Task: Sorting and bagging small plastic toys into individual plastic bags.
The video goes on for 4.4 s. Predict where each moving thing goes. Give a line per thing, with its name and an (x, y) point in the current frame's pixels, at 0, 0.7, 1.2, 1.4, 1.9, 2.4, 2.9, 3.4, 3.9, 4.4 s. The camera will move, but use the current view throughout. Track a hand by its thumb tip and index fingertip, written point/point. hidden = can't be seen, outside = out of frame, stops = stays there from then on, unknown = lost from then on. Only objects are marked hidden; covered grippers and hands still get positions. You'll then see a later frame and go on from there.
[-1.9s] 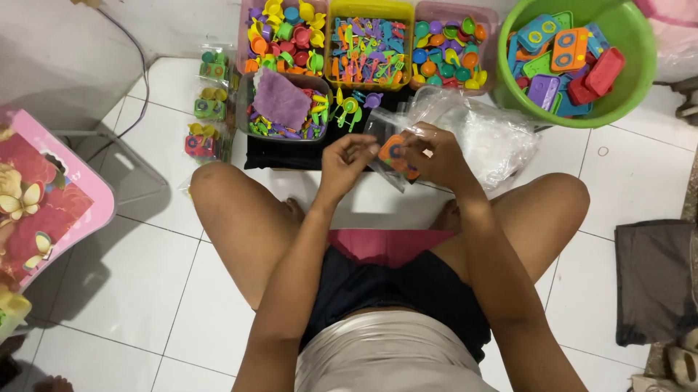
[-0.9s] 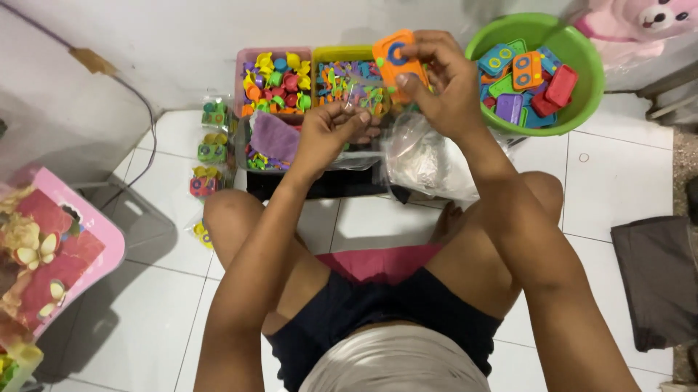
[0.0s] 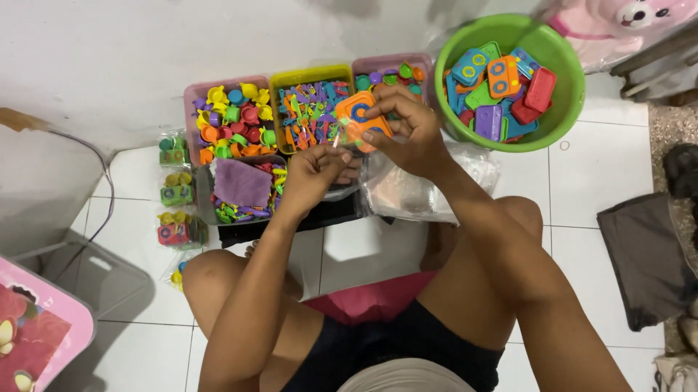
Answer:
orange toy stove: (363, 120) (358, 129) (364, 126) (359, 137) (360, 144) (370, 146) (363, 154) (362, 158) (348, 145) (345, 146)
clear plastic bag: (344, 158) (343, 168) (343, 166) (343, 170) (344, 175) (349, 177) (349, 179) (347, 173) (345, 165) (343, 152)
left hand: (349, 158)/(348, 155) (346, 158)/(347, 156) (346, 163)/(349, 160) (346, 162)/(348, 159) (349, 164)/(350, 159) (352, 167)/(353, 159) (356, 167)/(355, 159) (358, 167)/(357, 160) (343, 155)/(341, 144) (332, 141)/(339, 139)
right hand: (359, 135)/(365, 114) (366, 124)/(369, 118) (371, 118)/(376, 115) (362, 128)/(367, 126) (362, 144)/(365, 115) (373, 131)/(369, 118) (363, 157)/(357, 130) (358, 147)/(358, 138) (363, 136)/(361, 126) (363, 128)/(357, 116)

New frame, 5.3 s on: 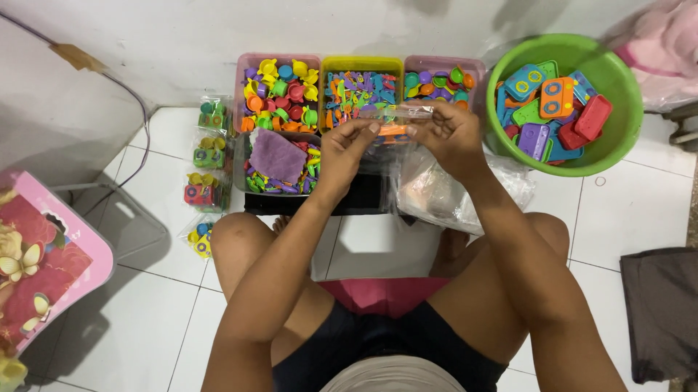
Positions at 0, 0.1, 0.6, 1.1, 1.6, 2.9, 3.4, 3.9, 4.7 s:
orange toy stove: (393, 131) (390, 133) (389, 135) (407, 132) (415, 143) (332, 147) (330, 152) (335, 133) (393, 164)
clear plastic bag: (392, 131) (392, 131) (389, 130) (411, 117) (421, 128) (345, 110) (341, 114) (343, 104) (381, 131)
left hand: (378, 126)/(383, 121) (374, 126)/(381, 121) (379, 124)/(385, 119) (402, 169)/(396, 127) (401, 169)/(399, 139) (321, 102)/(321, 96) (326, 108)/(326, 101) (321, 101)/(324, 94) (388, 142)/(361, 105)
right hand: (406, 130)/(411, 106) (407, 132)/(409, 119) (400, 131)/(401, 128) (440, 107)/(437, 108) (438, 113)/(445, 114) (352, 174)/(350, 165) (343, 156)/(336, 149) (369, 154)/(371, 155) (400, 131)/(403, 134)

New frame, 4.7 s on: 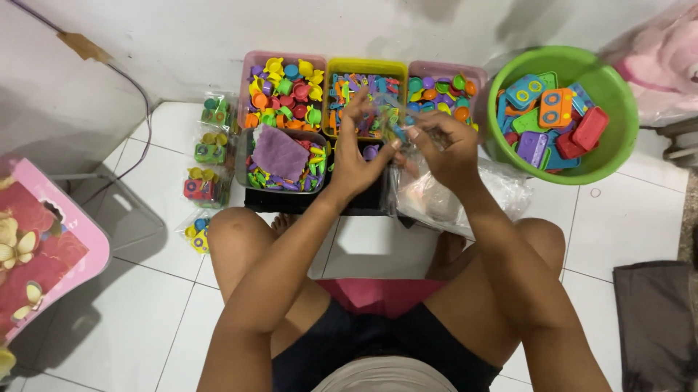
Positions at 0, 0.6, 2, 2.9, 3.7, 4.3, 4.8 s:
orange toy stove: (401, 161) (376, 164) (387, 172) (383, 176) (386, 172) stops
clear plastic bag: (392, 128) (397, 125) (401, 138) (399, 139) (399, 138) (402, 138) (406, 132)
blue toy utensils: (397, 131) (397, 123) (413, 120) (415, 116) (408, 121) (414, 120) (404, 131)
left hand: (398, 139)/(373, 101) (381, 129)/(380, 122) (402, 146)/(400, 139) (402, 146)/(398, 135) (401, 146)/(397, 135) (400, 142)/(399, 131) (396, 137)/(397, 126)
right hand: (411, 129)/(414, 132) (471, 96)/(476, 89) (418, 128)/(424, 114) (426, 120)/(429, 109) (415, 126)/(421, 116) (427, 118)/(429, 113) (414, 126)/(450, 79)

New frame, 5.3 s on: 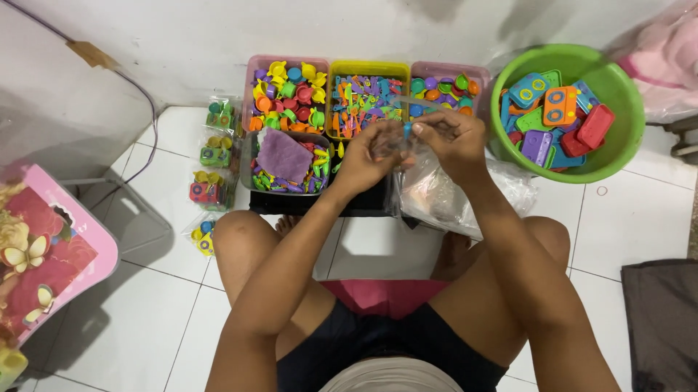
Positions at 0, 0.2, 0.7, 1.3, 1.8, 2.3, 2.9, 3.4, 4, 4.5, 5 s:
orange toy stove: (397, 162) (399, 158) (408, 174) (409, 171) (408, 161) (408, 157) (405, 156) (406, 151) (405, 148) (401, 138) (401, 139)
clear plastic bag: (407, 131) (412, 131) (433, 126) (443, 107) (426, 99) (413, 85) (415, 84) (421, 83) (417, 85) (433, 93) (438, 91)
blue toy utensils: (407, 130) (414, 130) (418, 145) (423, 136) (416, 140) (411, 136) (408, 131) (411, 131) stops
left hand: (412, 155)/(403, 122) (410, 171)/(411, 136) (411, 174)/(420, 161) (411, 168)/(420, 151) (407, 157)/(410, 143) (399, 152)/(405, 139) (403, 148)/(406, 135) (402, 151)/(406, 133) (397, 141)/(407, 132) (393, 146)/(402, 135) (397, 144)/(403, 139)
right hand: (413, 128)/(417, 121) (422, 125)/(425, 121) (444, 112)/(439, 102) (435, 111)/(431, 110) (424, 120)/(424, 117) (423, 121)/(422, 118) (413, 140)/(417, 116) (422, 119)/(422, 120) (424, 113)/(425, 111) (427, 115)/(425, 107) (420, 120)/(420, 111)

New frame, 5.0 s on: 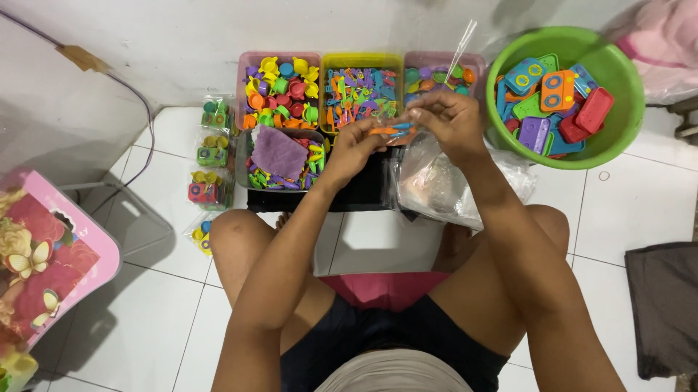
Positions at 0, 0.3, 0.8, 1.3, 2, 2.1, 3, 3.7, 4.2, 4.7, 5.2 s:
orange toy stove: (390, 132) (386, 133) (386, 134) (390, 133) (394, 137) (385, 144) (326, 124) (326, 126) (332, 131) (331, 131) (351, 142)
clear plastic bag: (425, 81) (421, 74) (414, 71) (422, 75) (419, 76) (407, 89) (331, 91) (333, 89) (340, 87) (340, 88) (357, 106)
yellow toy utensils: (336, 151) (336, 151) (336, 151) (336, 151) (336, 151) (336, 151) (336, 151) (336, 151) (336, 151) (336, 151) (426, 94)
left hand: (387, 137)/(393, 131) (383, 137)/(388, 127) (387, 140)/(394, 123) (386, 134)/(392, 119) (391, 130)/(389, 111) (382, 121)/(384, 99) (312, 93)/(325, 81) (312, 91)/(325, 78) (318, 93)/(331, 84) (318, 92)/(331, 81) (346, 100)/(356, 96)
right hand: (409, 111)/(409, 102) (403, 127)/(407, 114) (399, 122)/(403, 125) (406, 115)/(407, 108) (399, 119)/(398, 114) (396, 126)/(396, 121) (324, 169)/(316, 156) (355, 151)/(355, 153) (356, 169)/(350, 161) (355, 161)/(351, 154) (447, 99)/(456, 92)

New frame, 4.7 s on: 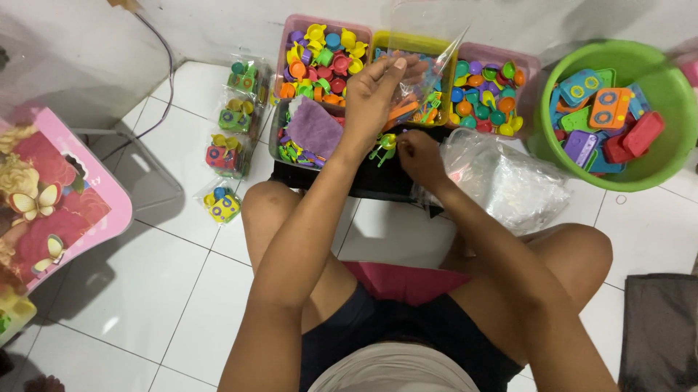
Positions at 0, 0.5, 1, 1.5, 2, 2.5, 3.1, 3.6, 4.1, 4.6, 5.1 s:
orange toy stove: (402, 111) (417, 126) (447, 151) (442, 155) (449, 161) (456, 151) (465, 165) (465, 160) (462, 151) (464, 149) (471, 144)
clear plastic bag: (424, 65) (432, 89) (476, 112) (469, 121) (475, 118) (479, 116) (495, 110) (503, 94) (474, 77) (475, 78) (484, 71)
blue toy utensils: hidden hidden hidden hidden hidden hidden (475, 169) (473, 165) (470, 154) (473, 152) (480, 146)
yellow toy utensils: (388, 140) (529, 86) (534, 81) (500, 107) (503, 102) (501, 103) (487, 122) (492, 114) (472, 121) (473, 124) (483, 119)
left hand: (401, 66)/(414, 57) (424, 81)/(432, 77) (458, 119)/(465, 117) (459, 126)/(460, 119) (456, 119)/(463, 114) (464, 137)/(465, 118) (453, 154)/(467, 140) (459, 158)/(474, 137) (446, 147)/(457, 131) (445, 144)/(453, 131) (442, 133)/(455, 124)
right hand: (401, 147)/(399, 140) (539, 95)/(550, 90) (527, 94)/(530, 90) (498, 117)/(501, 110) (492, 108)/(533, 53) (502, 93)/(495, 89) (508, 101)/(502, 82) (500, 97)/(493, 92) (480, 110)/(480, 100) (484, 104)/(485, 98) (498, 102)/(494, 91)

